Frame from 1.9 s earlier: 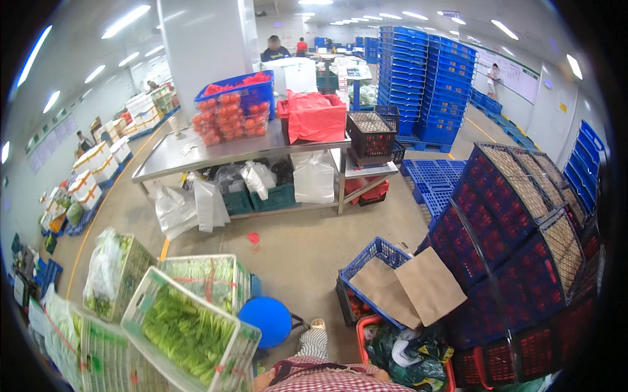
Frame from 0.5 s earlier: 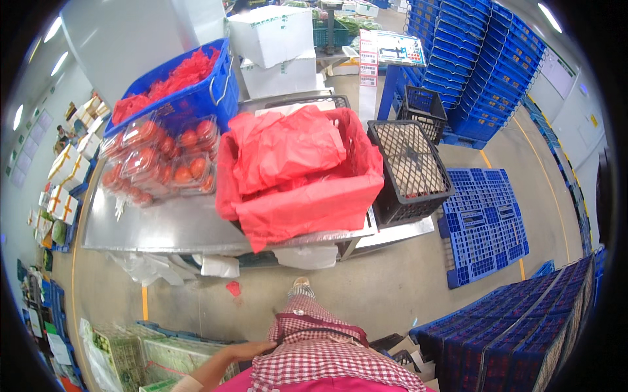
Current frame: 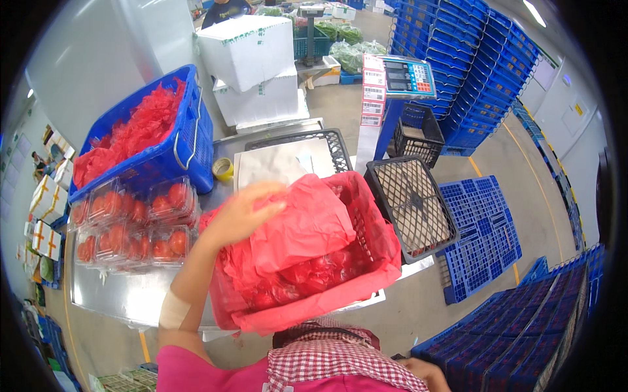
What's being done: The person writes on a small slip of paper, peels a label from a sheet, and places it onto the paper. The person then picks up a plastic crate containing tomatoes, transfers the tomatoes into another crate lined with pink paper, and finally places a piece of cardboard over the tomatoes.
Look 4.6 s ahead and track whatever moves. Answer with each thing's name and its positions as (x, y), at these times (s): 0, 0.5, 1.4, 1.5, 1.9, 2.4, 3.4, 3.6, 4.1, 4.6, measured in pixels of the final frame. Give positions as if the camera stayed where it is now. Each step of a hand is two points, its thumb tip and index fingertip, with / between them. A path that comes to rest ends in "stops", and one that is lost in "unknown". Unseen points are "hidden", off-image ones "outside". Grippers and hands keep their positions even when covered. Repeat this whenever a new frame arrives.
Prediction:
white pen: hidden hidden (327, 148) (323, 150) (325, 148) (329, 143) (319, 162) stops
left hand: (280, 208)/(283, 193) (298, 176)/(294, 173) (286, 195)/(298, 175) (285, 197)/(297, 177) (285, 197)/(299, 178) (287, 197)/(302, 177) (291, 197)/(307, 181) stops
right hand: (395, 372)/(389, 368) (376, 163)/(375, 167) (310, 148)/(309, 151) (308, 148)/(306, 151) (317, 144)/(311, 151) (322, 145)/(327, 127) (309, 157)/(313, 164) (310, 159)/(315, 166) stops

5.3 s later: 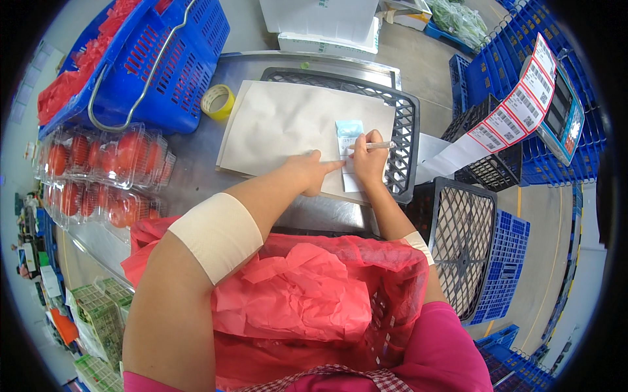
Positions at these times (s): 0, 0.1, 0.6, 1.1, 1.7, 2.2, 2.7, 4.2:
white pen: (372, 146) (372, 146) (377, 147) (376, 147) (377, 147) (378, 147) (388, 150) (386, 151)
right hand: (359, 136)/(360, 146) (359, 136)/(360, 147) (364, 135)/(365, 146) (363, 137)/(365, 146) (366, 136)/(367, 145) (366, 138)/(367, 149) (375, 136)/(375, 147) (378, 139)/(379, 149)

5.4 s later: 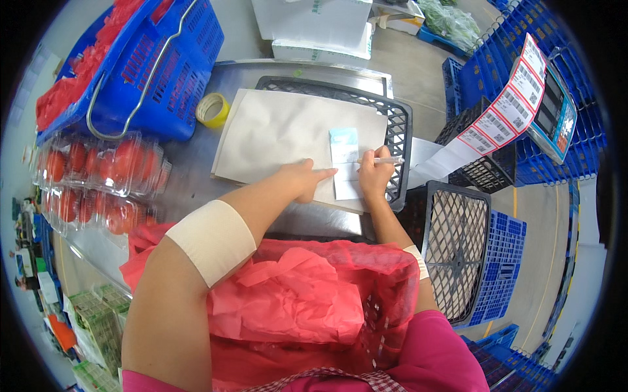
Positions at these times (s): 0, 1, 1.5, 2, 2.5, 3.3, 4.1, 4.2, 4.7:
white pen: (381, 161) (489, 185) (479, 196) (478, 197) (480, 197) (365, 161) (378, 154) (374, 153) (379, 151)
small white and blue label sheet: (346, 164) (346, 164) (346, 164) (346, 164) (346, 164) (340, 164) (368, 150) stops
small white sticker label: (344, 154) (344, 154) (344, 154) (344, 154) (344, 154) (338, 155) (366, 139) (364, 140) (363, 134)
left hand: (302, 193)/(334, 172) (459, 152)/(459, 127) (464, 163)/(466, 161) (460, 160)/(462, 159) (457, 160)/(460, 159) (321, 163)/(317, 166) (355, 153)/(354, 149) stops
right hand: (369, 150)/(371, 161) (486, 166)/(483, 163) (477, 176)/(475, 174) (476, 178)/(476, 176) (479, 178)/(479, 174) (350, 167)/(364, 160) (367, 157)/(373, 150) (365, 157)/(368, 152) (367, 154)/(374, 143)

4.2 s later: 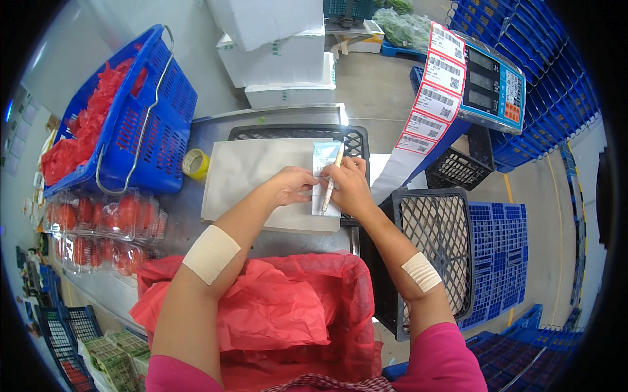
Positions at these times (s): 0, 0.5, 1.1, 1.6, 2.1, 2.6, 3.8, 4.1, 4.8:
white pen: (333, 177) (337, 174) (331, 173) (343, 173) (336, 187) (461, 254) (374, 189) (475, 312) (388, 390)
small white and blue label sheet: (326, 177) (324, 175) (318, 176) (317, 196) (321, 208) (315, 202) (285, 179) stops
small white sticker label: (323, 168) (321, 163) (319, 165) (319, 185) (326, 195) hidden (444, 253) stops
left hand: (317, 179)/(319, 177) (317, 178)/(319, 173) (322, 178)/(325, 175) (316, 195)/(320, 194) (315, 204)/(318, 203) (308, 201)/(311, 202) (317, 169)/(320, 162) (258, 237)/(269, 223) outside
right hand: (326, 182)/(326, 177) (327, 179)/(330, 169) (326, 178)/(325, 172) (331, 180)/(339, 169) (330, 190)/(336, 179) (459, 253)/(462, 248) (371, 192)/(368, 183) (471, 306)/(468, 307) outside/(382, 391)

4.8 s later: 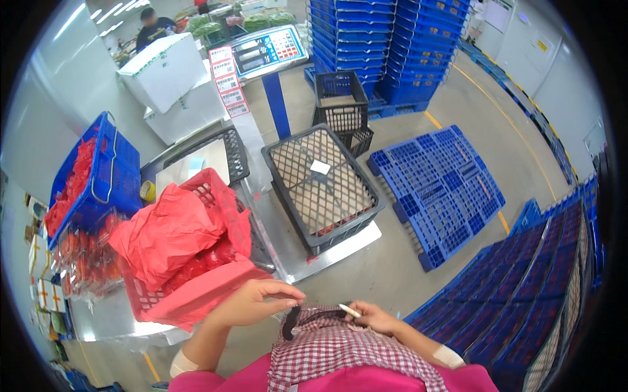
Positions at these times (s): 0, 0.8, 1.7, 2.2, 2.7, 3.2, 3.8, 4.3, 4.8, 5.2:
small white sticker label: (320, 168) (328, 165) (309, 189) (338, 183) (429, 187) (444, 222) (422, 171) (428, 167) (442, 152) (460, 130)
black tomato crate with lattice lid: (322, 187) (322, 187) (319, 193) (348, 185) (435, 185) (444, 219) (426, 168) (431, 164) (446, 151) (457, 135)
left hand: (293, 305)/(301, 297) (321, 163)/(323, 162) (301, 141)/(289, 153) (311, 132)/(293, 147) (403, 141)/(390, 157) (436, 187)/(425, 195) (394, 166)/(396, 174) (402, 166)/(402, 175) (419, 154)/(421, 161) (445, 134)/(444, 143)
right hand: (355, 322)/(345, 314) (387, 297)/(387, 299) (348, 235)/(345, 239) (391, 220)/(381, 231) (467, 217)/(460, 227) (464, 256)/(460, 268) (446, 170)/(448, 176) (449, 166)/(450, 171) (455, 154)/(458, 160) (471, 130)/(474, 130)

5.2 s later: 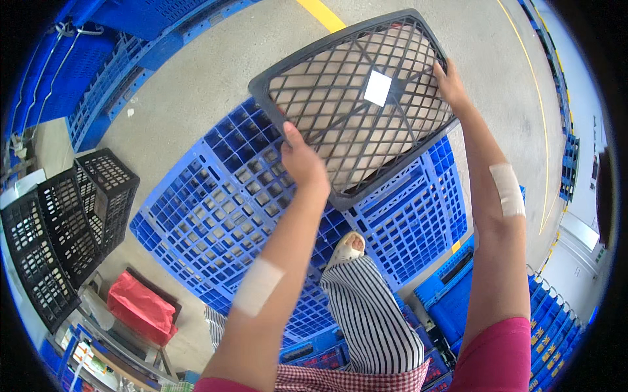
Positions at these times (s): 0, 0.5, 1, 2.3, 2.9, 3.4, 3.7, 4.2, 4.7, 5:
black tomato crate with lattice lid: (361, 104) (342, 104) (320, 136) stops
open black crate with cardboard liner: (39, 257) (39, 257) (38, 261) outside (118, 378) outside stops
left hand: (286, 123)/(297, 134) (297, 125)/(288, 137) (57, 301)/(55, 295) outside outside outside outside unknown
right hand: (436, 65)/(446, 62) (317, 334)/(315, 319) (279, 347)/(278, 345) outside (128, 384)/(120, 374) (124, 390)/(114, 381) unknown

